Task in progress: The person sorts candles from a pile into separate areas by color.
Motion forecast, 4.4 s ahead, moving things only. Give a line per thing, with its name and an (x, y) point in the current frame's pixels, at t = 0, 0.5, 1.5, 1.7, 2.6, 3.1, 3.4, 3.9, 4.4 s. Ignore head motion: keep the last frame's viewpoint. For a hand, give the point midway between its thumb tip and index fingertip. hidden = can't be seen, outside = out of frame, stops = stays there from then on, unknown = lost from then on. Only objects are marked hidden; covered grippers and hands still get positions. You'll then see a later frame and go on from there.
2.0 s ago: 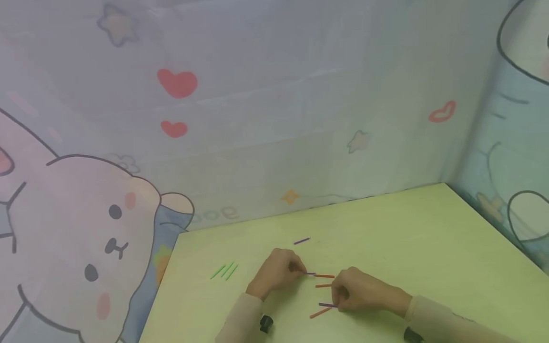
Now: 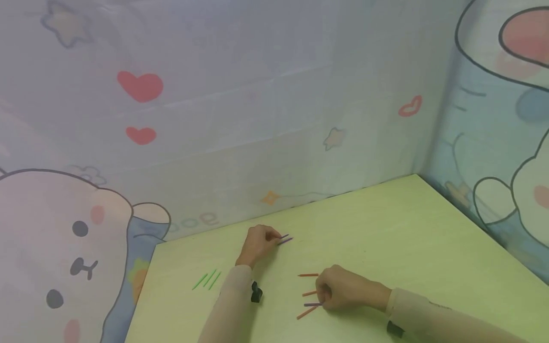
purple candle: (282, 237) (283, 237) (273, 221) (273, 221) (273, 223) (276, 229) (278, 232) (281, 240) (283, 244)
left hand: (278, 235) (279, 235) (278, 233) (275, 226) (271, 223) (271, 227) (272, 231) (274, 239) (277, 238)

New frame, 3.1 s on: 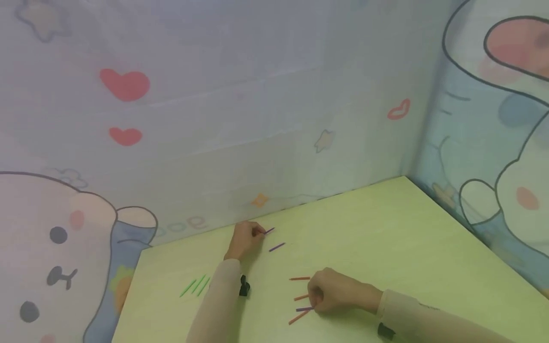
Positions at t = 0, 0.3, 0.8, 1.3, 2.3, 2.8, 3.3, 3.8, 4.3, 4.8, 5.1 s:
purple candle: (268, 232) (270, 235) (272, 243) stops
purple candle: (306, 309) (307, 309) (306, 309) (307, 309) (306, 309) (306, 308) (306, 308) (302, 279) (286, 245) (279, 247) (278, 249)
left hand: (262, 230) (263, 234) (265, 242) (269, 241) (268, 239) (278, 283) (291, 310) stops
right hand: (314, 297) (313, 298) (313, 298) (312, 298) (312, 299) (311, 299) (311, 298) (309, 276) (292, 242) (283, 241) (281, 242)

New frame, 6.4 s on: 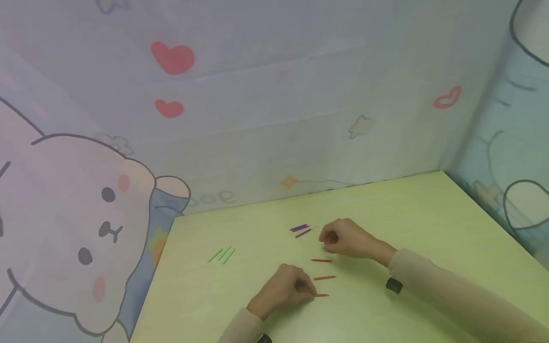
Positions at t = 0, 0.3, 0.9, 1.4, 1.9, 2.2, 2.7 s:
red candle: (319, 295) (319, 296) (319, 296) (316, 288) (305, 229) (318, 218) (337, 216)
left hand: (310, 288) (310, 289) (310, 289) (308, 280) (301, 230) (311, 216) (330, 211)
right hand: (318, 241) (322, 258) (325, 269) (327, 271) stops

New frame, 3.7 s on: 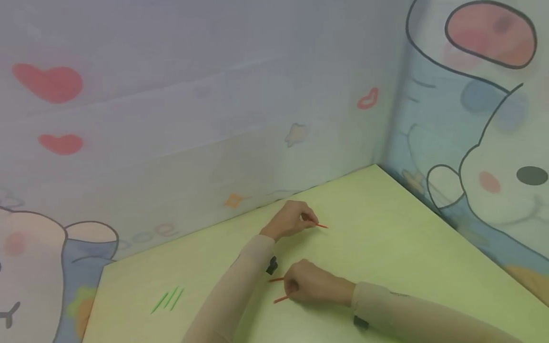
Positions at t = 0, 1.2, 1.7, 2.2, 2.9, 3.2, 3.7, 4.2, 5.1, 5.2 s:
red candle: (283, 298) (284, 299) (284, 299) (283, 299) (288, 294) (302, 244) (321, 223) (325, 229) stops
left hand: (312, 221) (293, 220) (266, 253) (272, 272) stops
right hand: (289, 286) (289, 288) (289, 287) (287, 286) (293, 283) (304, 243) (320, 226) (324, 231) (308, 239) (303, 247)

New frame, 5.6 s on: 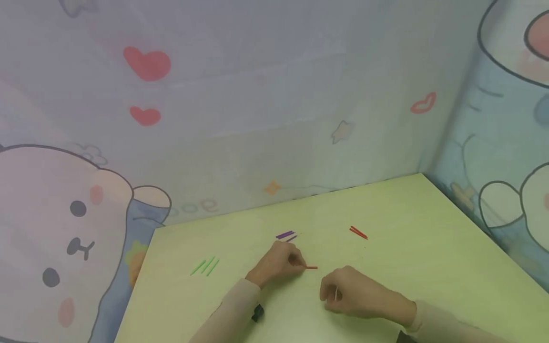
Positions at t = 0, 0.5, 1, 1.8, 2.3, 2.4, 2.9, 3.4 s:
red candle: (309, 268) (309, 268) (322, 249) (357, 244) (359, 237) stops
left hand: (300, 261) (301, 261) (313, 243) (346, 236) (347, 227) (346, 227) (336, 229) (306, 232)
right hand: (322, 295) (335, 324) (336, 324) (336, 326) stops

